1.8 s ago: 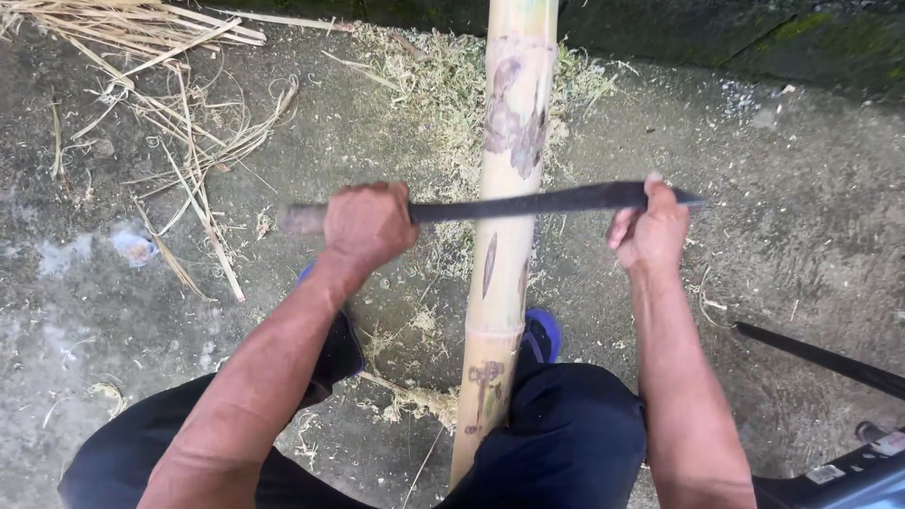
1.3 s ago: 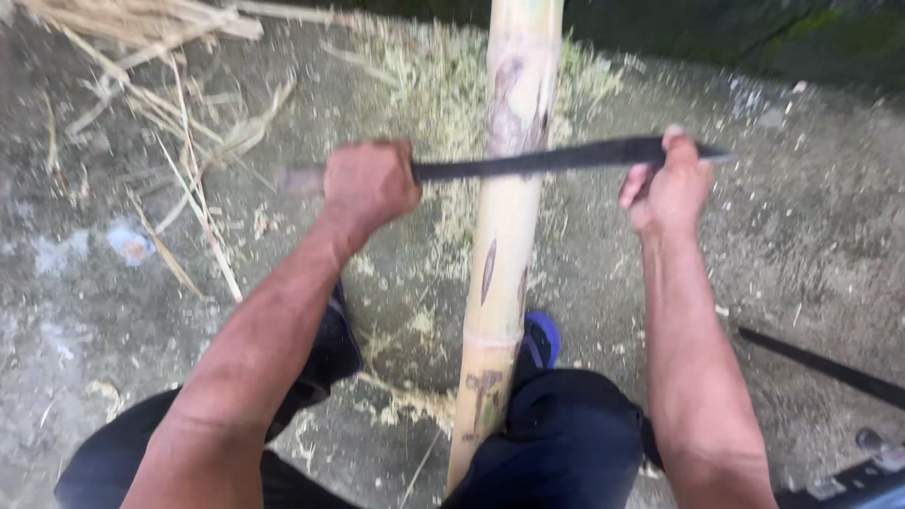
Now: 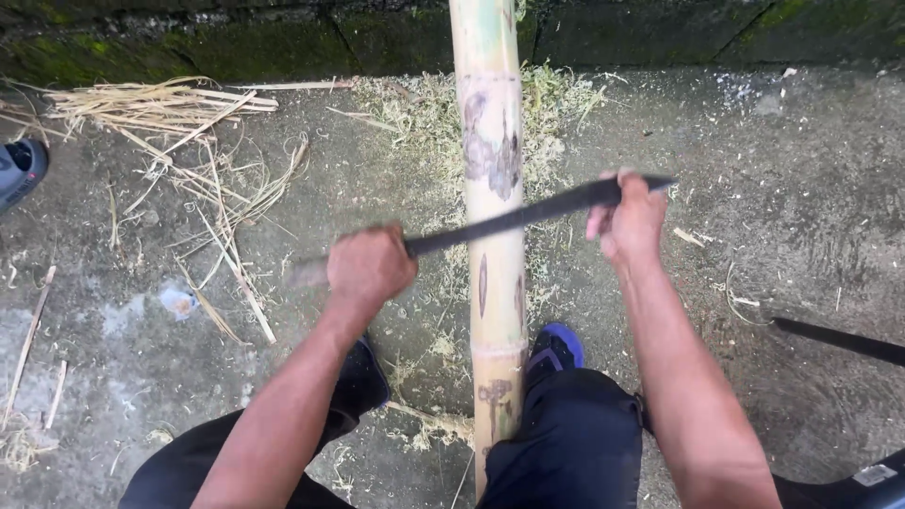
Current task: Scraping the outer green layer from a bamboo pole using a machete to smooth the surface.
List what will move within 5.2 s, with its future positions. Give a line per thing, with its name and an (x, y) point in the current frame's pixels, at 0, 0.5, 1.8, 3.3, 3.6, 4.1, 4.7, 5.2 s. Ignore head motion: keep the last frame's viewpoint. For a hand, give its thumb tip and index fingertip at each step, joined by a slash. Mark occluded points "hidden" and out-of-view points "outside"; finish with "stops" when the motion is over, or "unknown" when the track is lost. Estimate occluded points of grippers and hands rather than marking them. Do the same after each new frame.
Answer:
machete with a wooden handle: (488, 226) (477, 205) (501, 195) (473, 170) (485, 129) (497, 118) (477, 126) (474, 143)
left hand: (400, 242)/(389, 247) (396, 230)/(386, 242) (415, 255)/(404, 244) (388, 175)/(380, 183) (390, 157)/(383, 161) (395, 160)/(392, 166) (386, 179)/(386, 179) (382, 148)/(376, 160)
right hand: (629, 169)/(607, 174) (624, 172)/(603, 175) (612, 124)/(587, 138) (649, 101)/(618, 111) (664, 39)/(631, 62) (669, 32)/(627, 72) (581, 33)/outside (548, 125)/(577, 74)

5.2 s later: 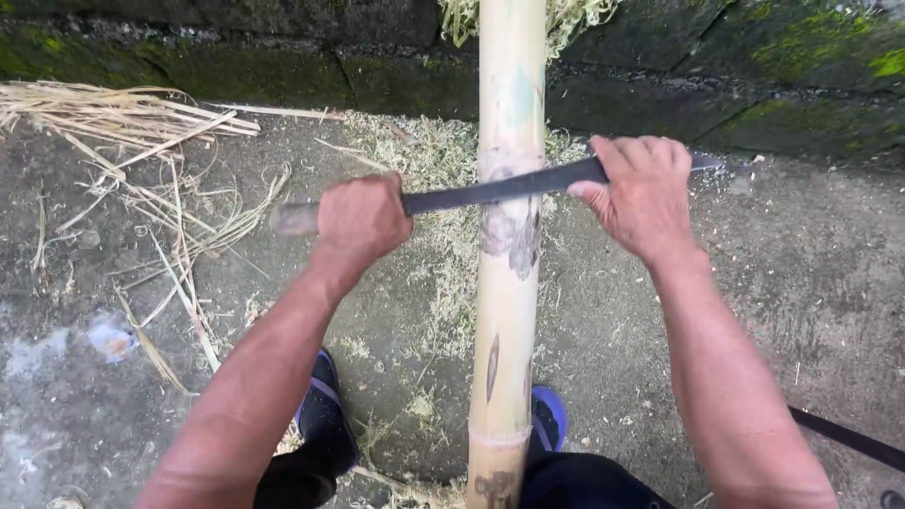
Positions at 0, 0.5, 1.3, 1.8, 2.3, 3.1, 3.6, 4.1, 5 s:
machete with a wooden handle: (495, 191) (495, 183) (491, 233) (502, 207) (511, 173) (507, 126) (501, 127) (498, 116) (475, 136)
left hand: (397, 186)/(388, 197) (389, 181)/(383, 193) (391, 245)/(380, 252) (394, 209)/(394, 214) (398, 192)/(397, 195) (448, 156)/(417, 174) (447, 157)/(410, 168) (453, 152)/(402, 173) (436, 153)/(410, 164)
right hand: (579, 185)/(598, 136) (574, 189)/(603, 137) (569, 235)/(593, 190) (576, 198)/(604, 151) (584, 181)/(613, 134) (590, 113)/(612, 86) (586, 123)/(614, 113) (579, 112)/(607, 101) (586, 180)/(620, 138)

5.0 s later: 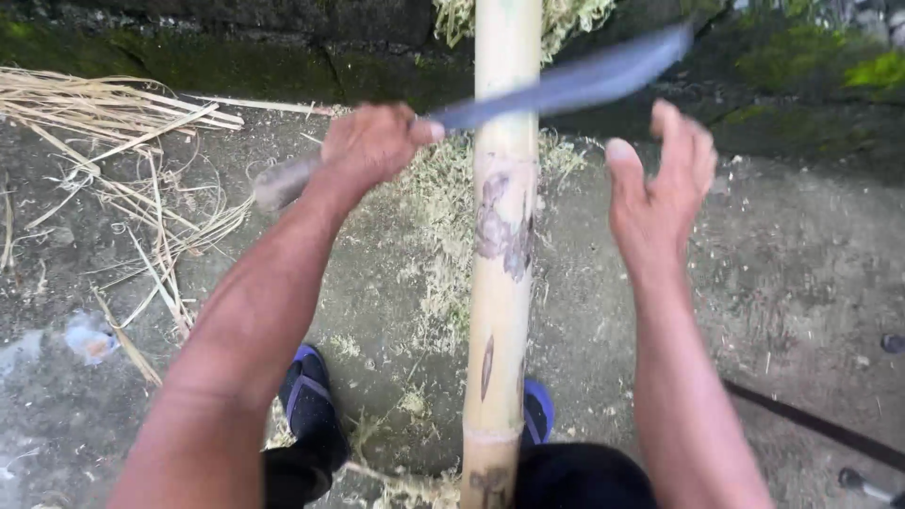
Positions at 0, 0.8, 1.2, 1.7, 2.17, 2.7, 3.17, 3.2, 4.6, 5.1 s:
machete with a wooden handle: (481, 110) (503, 141) (481, 105) (486, 113) (459, 65) (477, 97) (500, 115) (500, 115) (467, 60) (477, 95)
left hand: (441, 127)/(413, 139) (450, 133)/(415, 167) (443, 126)/(410, 140) (456, 139)/(412, 154) (438, 103)/(407, 128) (447, 126)/(420, 155) (446, 133)/(426, 167) (448, 137)/(425, 169) (447, 123)/(425, 150) (443, 124)/(422, 146)
right hand: (595, 159)/(632, 117) (393, 417)/(397, 388) (400, 414)/(403, 387) (407, 404)/(407, 381) (420, 417)/(422, 392) (437, 428)/(441, 398) (433, 440)/(434, 409) (433, 441)/(434, 410) (427, 438)/(428, 407) (430, 432)/(432, 404)

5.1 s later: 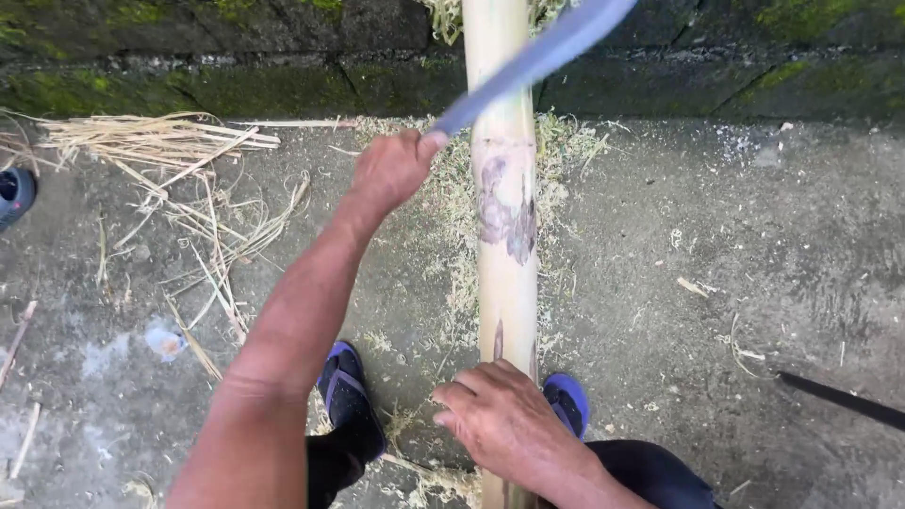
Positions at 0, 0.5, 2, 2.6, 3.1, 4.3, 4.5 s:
machete with a wooden handle: (474, 103) (493, 120) (492, 128) (464, 90) (468, 102) (457, 101) (487, 120)
left hand: (442, 134)/(428, 157) (445, 148)/(424, 166) (442, 160)/(424, 173) (441, 140)/(427, 160) (449, 154)/(428, 170) (443, 155)/(441, 186) (445, 153)/(443, 186)
right hand: (440, 426)/(443, 399) (442, 424)/(443, 399) (443, 421)/(444, 397) (445, 413)/(450, 391) (447, 403)/(453, 383) (467, 423)/(472, 401) (467, 421)/(472, 399)

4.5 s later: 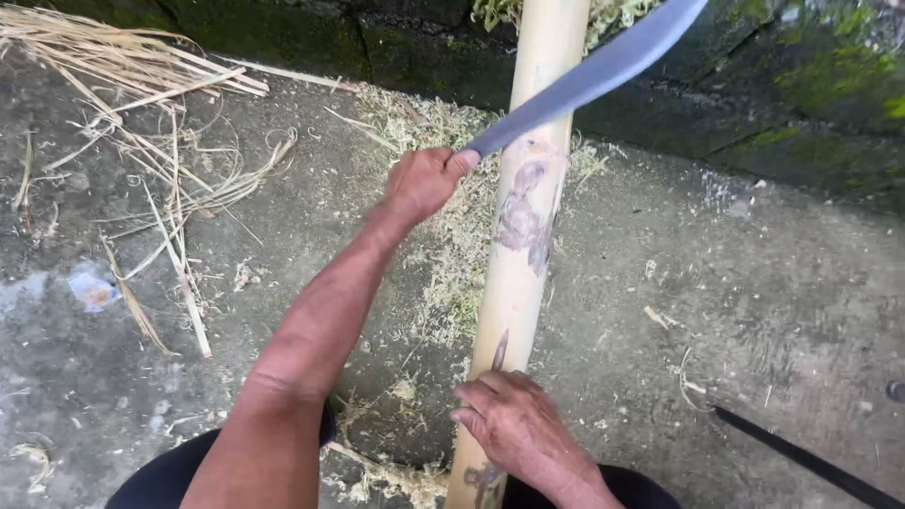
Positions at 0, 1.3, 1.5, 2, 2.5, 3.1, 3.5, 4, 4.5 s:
machete with a wooden handle: (520, 122) (510, 111) (520, 131) (530, 133) (520, 117) (533, 132) (503, 105) (517, 117) (522, 122)
left hand: (474, 146)/(461, 178) (480, 145)/(454, 164) (478, 148)/(452, 171) (482, 146)/(455, 174) (477, 153)/(458, 179) (490, 160)/(463, 183) (476, 155)/(473, 186) (482, 150)/(471, 183) (483, 152)/(477, 183)

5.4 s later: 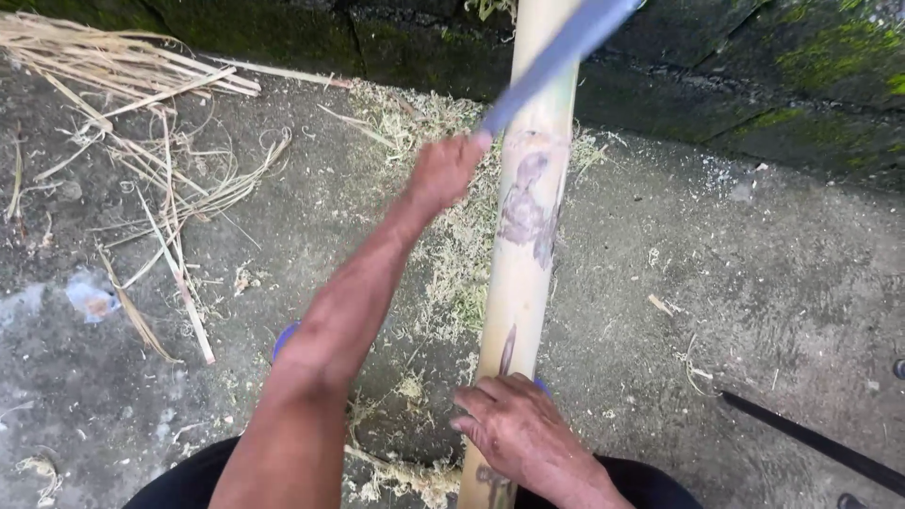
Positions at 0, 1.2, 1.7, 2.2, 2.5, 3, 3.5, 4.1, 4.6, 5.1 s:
machete with a wooden handle: (515, 99) (514, 233) (518, 159) (518, 145) (530, 154) (548, 181) (552, 160) (417, 189) (337, 230) (348, 259)
left hand: (487, 145)/(468, 178) (494, 257)/(452, 258) (497, 203)/(439, 214) (497, 198)/(444, 215) (486, 198)/(452, 215) (490, 198)/(462, 219) (486, 199)/(474, 220) (366, 248)/(378, 288) (300, 295)/(354, 349) (324, 309)/(372, 336)
right hand: (458, 431)/(461, 404) (453, 406)/(457, 383) (458, 410)/(460, 387) (460, 411)/(462, 386) (461, 410)/(464, 385) (459, 410)/(463, 384) (460, 416)/(464, 391) (498, 157)/(564, 113) (534, 121)/(579, 104) (519, 207)/(559, 179)

